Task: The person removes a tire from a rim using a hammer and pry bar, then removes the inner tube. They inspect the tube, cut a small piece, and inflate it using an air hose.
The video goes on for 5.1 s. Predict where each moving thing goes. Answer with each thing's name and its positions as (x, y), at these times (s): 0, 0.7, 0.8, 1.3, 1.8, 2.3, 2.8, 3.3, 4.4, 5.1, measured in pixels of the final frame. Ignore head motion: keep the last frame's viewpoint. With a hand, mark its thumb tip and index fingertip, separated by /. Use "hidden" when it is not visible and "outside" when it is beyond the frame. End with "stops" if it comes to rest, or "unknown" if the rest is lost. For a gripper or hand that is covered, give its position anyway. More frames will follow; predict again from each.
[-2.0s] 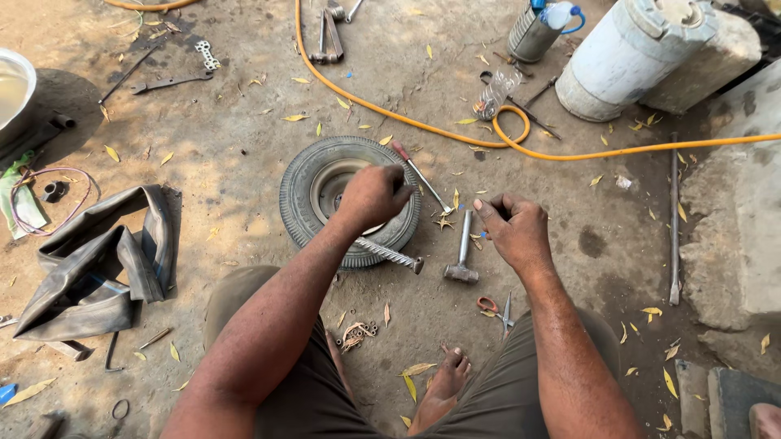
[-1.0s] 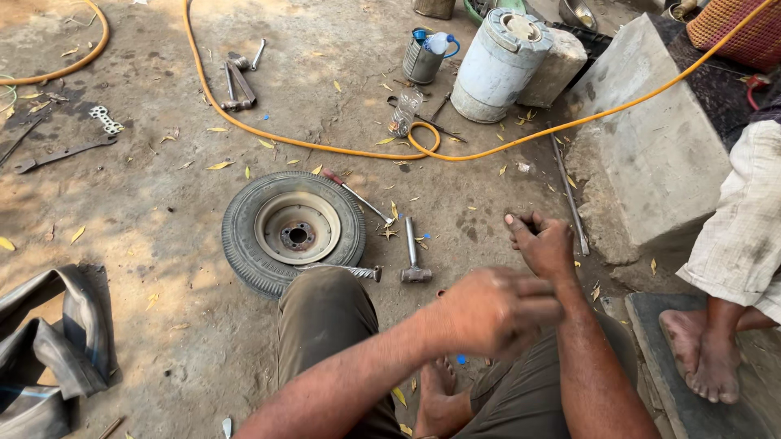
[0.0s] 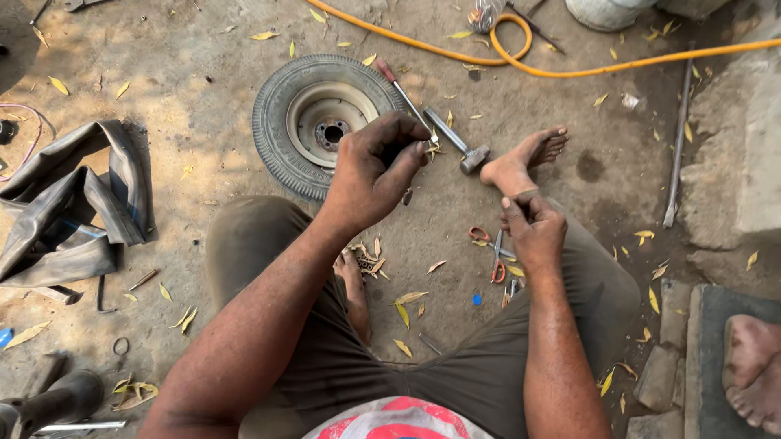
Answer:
steel hammer: (460, 145) (460, 145) (460, 145) (460, 145) (460, 145) (460, 145) (448, 197) (457, 236) (550, 212) (584, 239)
ribbed steel pry bar: (375, 185) (375, 185) (375, 185) (375, 185) (375, 185) (375, 185) (375, 185) (375, 185) (375, 185) (422, 153)
small tire on beige rim: (331, 128) (331, 128) (331, 128) (331, 128) (331, 128) (331, 128) (331, 128) (331, 128) (331, 128) (355, 129)
left hand: (417, 146)/(421, 137) (373, 82)/(374, 78) (367, 75)/(364, 73) (368, 75)/(362, 67) (362, 64)/(360, 57) (362, 35)/(360, 22) (378, 28)/(383, 25) (346, 42)/(350, 44) (334, 182)/(331, 141) (403, 183)/(387, 142)
right hand: (507, 200)/(509, 203) (377, 256)/(363, 235) (353, 242)/(341, 224) (357, 251)/(347, 235) (377, 259)/(370, 240) (441, 163)/(448, 141) (448, 178)/(441, 170) (459, 224)/(458, 218) (532, 201)/(531, 207) (572, 224)/(564, 231)

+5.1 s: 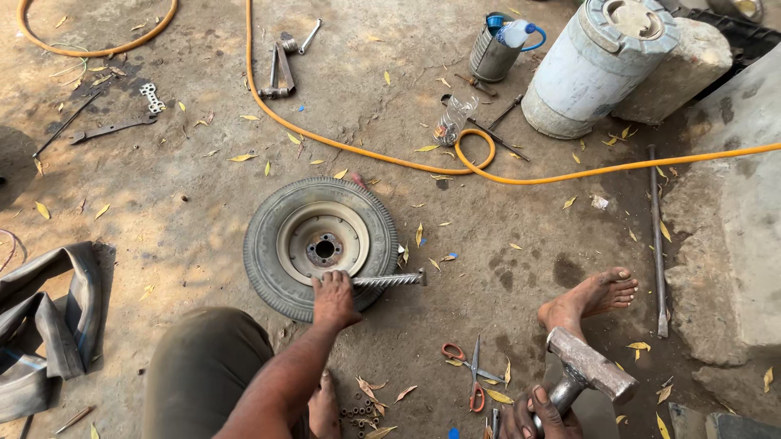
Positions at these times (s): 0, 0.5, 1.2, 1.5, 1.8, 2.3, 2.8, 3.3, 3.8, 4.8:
steel hammer: (566, 389) (554, 402) outside (674, 434) (433, 357) (676, 415) (596, 358) (413, 355) (603, 388) (534, 379)
ribbed steel pry bar: (383, 280) (385, 279) (384, 277) (385, 285) (381, 294) (377, 291) (377, 292) (370, 299) (366, 295) (392, 281)
left hand: (357, 320)/(341, 273) (349, 314)/(347, 275) (409, 294)/(410, 256) (419, 290)/(415, 287) (410, 300)/(409, 300) (404, 299)/(406, 299) (406, 300)/(405, 301) (397, 305)/(401, 307) (391, 306)/(397, 307) (387, 295)/(357, 254)
right hand: (538, 392)/(531, 398) (531, 396)/(526, 408) outside outside/(731, 429) (424, 336)/(424, 354) (655, 376)/(636, 388) (579, 338)/(569, 356) (401, 339)/(403, 351) (571, 347)/(549, 359) (509, 380)/(506, 394)

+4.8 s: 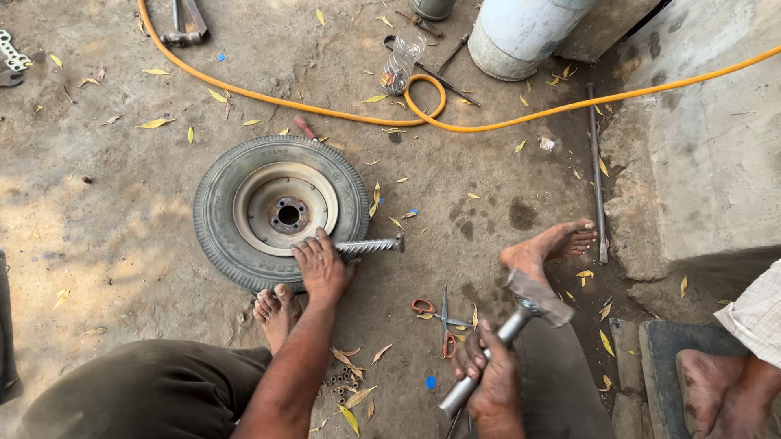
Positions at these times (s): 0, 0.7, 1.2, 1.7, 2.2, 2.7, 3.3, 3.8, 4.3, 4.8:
steel hammer: (515, 324) (416, 302) (668, 351) (500, 295) (391, 314) (446, 288) (542, 337) (614, 318) (433, 300) (391, 316)
ribbed steel pry bar: (360, 246) (356, 257) (350, 258) (342, 266) (339, 270) (346, 265) (358, 259) (350, 266) (341, 271) (333, 274)
left hand: (355, 261)/(317, 222) (388, 259)/(389, 257) (375, 266)/(382, 264) (366, 278)/(374, 275) (366, 279)/(370, 265) (344, 273)/(305, 230) (385, 263)/(383, 258) (376, 272)/(377, 270) (368, 279)/(371, 278) (365, 281)/(369, 277)
right hand: (491, 329)/(490, 342) (399, 300)/(402, 308) (643, 317)/(615, 329) (485, 289)/(480, 305) (371, 309)/(376, 318) (428, 281)/(428, 298) (516, 315)/(499, 323) (586, 299)/(570, 316) (417, 301)/(420, 316) (382, 313)/(385, 321)

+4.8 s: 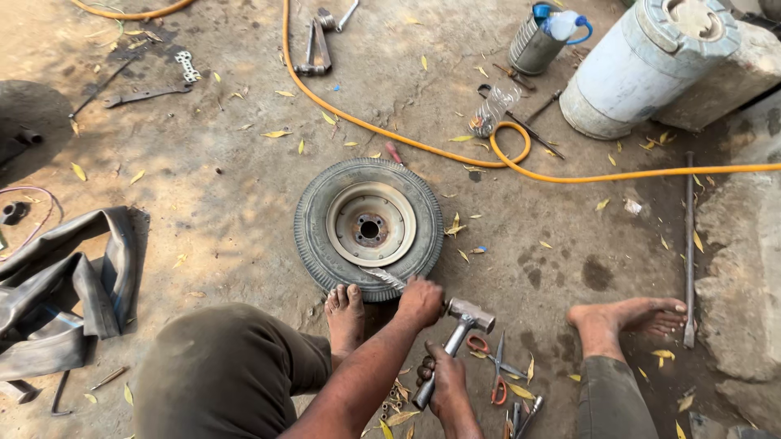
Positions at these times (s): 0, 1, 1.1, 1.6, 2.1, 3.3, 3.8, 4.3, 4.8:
steel hammer: (455, 341) (720, 433) outside (600, 351) (463, 349) (502, 331) (724, 424) (623, 355) (487, 337)
ribbed steel pry bar: (406, 289) (436, 275) (434, 279) (424, 288) (415, 292) (425, 286) (444, 278) (438, 280) (426, 288)
small tire on beige rim: (369, 228) (369, 228) (369, 228) (369, 228) (369, 228) (378, 225) (386, 228) stops
left hand: (435, 303)/(439, 299) (460, 289)/(451, 274) (456, 290)/(450, 282) (442, 296)/(445, 292) (432, 301)/(437, 298) (420, 291)/(394, 244) (476, 288)/(475, 286) (467, 292)/(467, 291) (452, 303)/(456, 300)
right hand: (447, 337)/(449, 346) (739, 414)/(705, 417) (720, 414)/(677, 409) (579, 346)/(569, 362) (444, 343)/(445, 356) (484, 325)/(484, 334) (694, 380)/(663, 386) (604, 343)/(591, 357) (469, 328)/(470, 342)

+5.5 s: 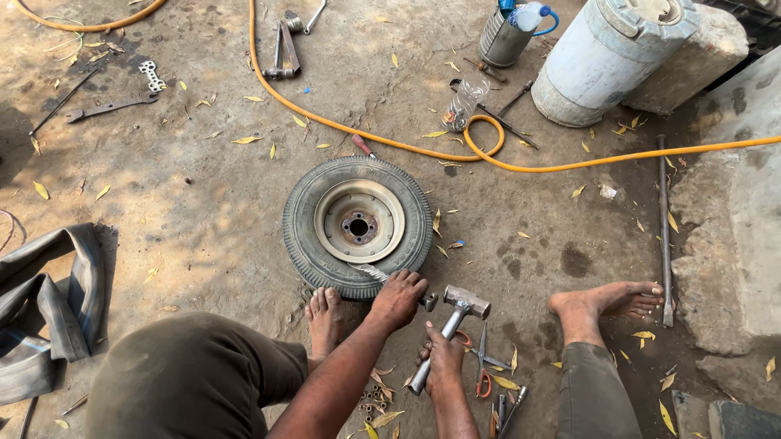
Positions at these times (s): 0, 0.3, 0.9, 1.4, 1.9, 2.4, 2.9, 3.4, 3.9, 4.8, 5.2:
steel hammer: (451, 324) (486, 321) (686, 389) (540, 336) (456, 341) (555, 383) (474, 322) (653, 361) (461, 357) (475, 335) (486, 329)
ribbed steel pry bar: (394, 283) (398, 286) (426, 281) (415, 287) (401, 294) (403, 292) (396, 295) (435, 274) (414, 292) (409, 298) (421, 287)
small tire on beige rim: (358, 227) (359, 226) (362, 233) (362, 233) (362, 233) (362, 233) (360, 232) (368, 233) stops
left hand: (410, 298)/(421, 282) (389, 298)/(367, 248) (450, 291)/(446, 280) (438, 299)/(438, 294) (425, 304)/(427, 302) (422, 305)/(426, 302) (386, 307)/(373, 259) (433, 286)/(432, 246) (444, 306)/(446, 303) (394, 308)/(402, 260) (412, 303)/(388, 257)
right hand: (429, 325)/(435, 337) (462, 312)/(464, 323) (667, 357)/(645, 360) (526, 332)/(523, 347) (434, 338)/(436, 352) (525, 349)/(517, 356) (451, 321)/(451, 335) (584, 347)/(591, 356) (451, 336)/(453, 341) (468, 315)/(465, 336) (487, 309)/(480, 328)

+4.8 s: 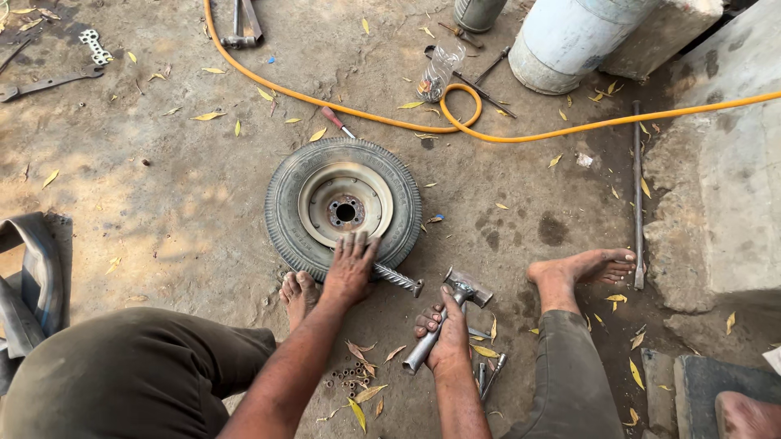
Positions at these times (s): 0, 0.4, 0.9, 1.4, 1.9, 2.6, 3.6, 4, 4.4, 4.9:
steel hammer: (454, 307) (465, 301) (633, 374) (561, 320) (429, 323) (373, 344) (503, 332) (437, 324) (502, 360) (530, 329)
ribbed steel pry bar: (388, 274) (400, 262) (415, 272) (397, 275) (380, 276) (358, 286) (400, 280) (403, 260) (393, 274) (431, 312)
left hand: (373, 285)/(379, 236) (391, 278)/(365, 234) (437, 282)/(438, 277) (422, 284)/(426, 284) (405, 294)/(407, 291) (370, 272)/(356, 266) (428, 305)/(422, 292) (424, 273)/(417, 266) (419, 287)/(408, 281) (462, 324)/(453, 311)
right hand: (447, 287)/(445, 308) (465, 281)/(459, 300) (620, 341)/(595, 345) (544, 303)/(535, 316) (411, 316)/(416, 327) (392, 350)/(400, 349) (461, 319)/(469, 335) (418, 322)/(428, 335) (451, 324)/(454, 343) (482, 319)/(488, 334)

